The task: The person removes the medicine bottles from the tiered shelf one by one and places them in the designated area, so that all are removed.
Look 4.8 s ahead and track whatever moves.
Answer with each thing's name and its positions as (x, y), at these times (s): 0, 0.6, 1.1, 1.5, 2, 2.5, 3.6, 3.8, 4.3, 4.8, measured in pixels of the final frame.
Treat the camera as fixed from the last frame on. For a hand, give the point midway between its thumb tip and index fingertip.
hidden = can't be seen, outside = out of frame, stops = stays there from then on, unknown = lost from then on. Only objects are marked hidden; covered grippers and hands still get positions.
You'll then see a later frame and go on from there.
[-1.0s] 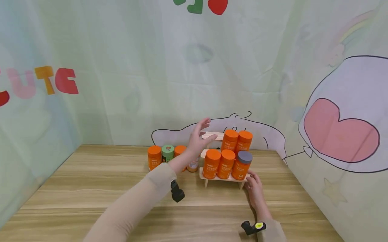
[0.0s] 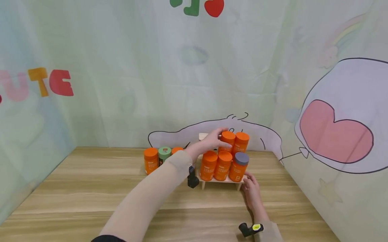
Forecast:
orange medicine bottle with orange cap: (227, 142) (227, 141) (226, 142) (225, 141) (225, 139) (211, 132) (189, 161) (189, 166) (189, 173) (189, 174)
left hand: (222, 136) (222, 137) (221, 137) (221, 136) (220, 133) (207, 123) (186, 150) (186, 155) (187, 163) (186, 164)

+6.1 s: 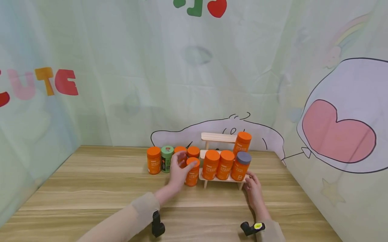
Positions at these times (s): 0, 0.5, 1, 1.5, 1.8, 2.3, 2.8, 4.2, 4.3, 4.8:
orange medicine bottle with orange cap: (243, 142) (243, 142) (243, 142) (243, 142) (243, 142) (242, 142) (240, 142) (212, 129) (208, 129) (189, 138)
left hand: (184, 155) (197, 139) (226, 126) (236, 130) (239, 132) (239, 136) (236, 136) (206, 118) (202, 118) (184, 126)

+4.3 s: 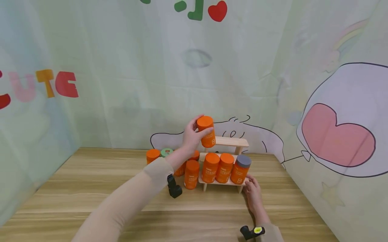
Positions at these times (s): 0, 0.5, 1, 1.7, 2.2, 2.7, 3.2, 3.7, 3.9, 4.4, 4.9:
orange medicine bottle with orange cap: (207, 132) (188, 140) (175, 154) (177, 170) (177, 175) stops
left hand: (201, 121) (183, 128) (172, 141) (173, 159) (174, 163) (174, 163) (173, 161) (179, 153) (186, 152) (204, 154) (207, 158)

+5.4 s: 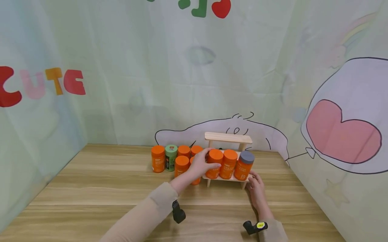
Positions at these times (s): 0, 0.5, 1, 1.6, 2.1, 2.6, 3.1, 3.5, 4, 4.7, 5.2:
orange medicine bottle with orange cap: (214, 164) (214, 164) (214, 164) (210, 157) (196, 151) (173, 153) (164, 163) (166, 167) stops
left hand: (211, 155) (210, 155) (211, 155) (206, 146) (191, 140) (169, 142) (160, 152) (162, 157) (163, 158) (163, 157) (166, 153)

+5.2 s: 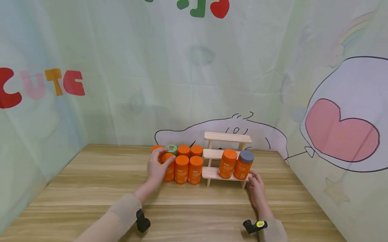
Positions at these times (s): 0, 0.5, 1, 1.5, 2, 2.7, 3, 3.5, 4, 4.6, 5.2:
orange medicine bottle with orange cap: (227, 164) (227, 164) (227, 164) (227, 164) (228, 164) (227, 164) (227, 164) (224, 165) (220, 166) (200, 167) (171, 169)
left hand: (166, 153) (189, 150) (211, 152) (223, 153) (223, 155) (223, 156) (222, 156) (220, 157) (216, 158) (196, 158) (166, 160)

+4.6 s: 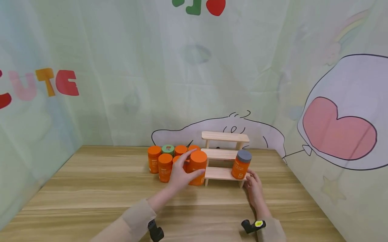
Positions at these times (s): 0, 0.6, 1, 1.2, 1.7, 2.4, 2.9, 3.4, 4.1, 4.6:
orange medicine bottle with orange cap: (198, 168) (168, 170) (154, 170) stops
left hand: (194, 159) (163, 161) (150, 160) (146, 159) (145, 160) (145, 160) (143, 159) (154, 154) (207, 156) (228, 156)

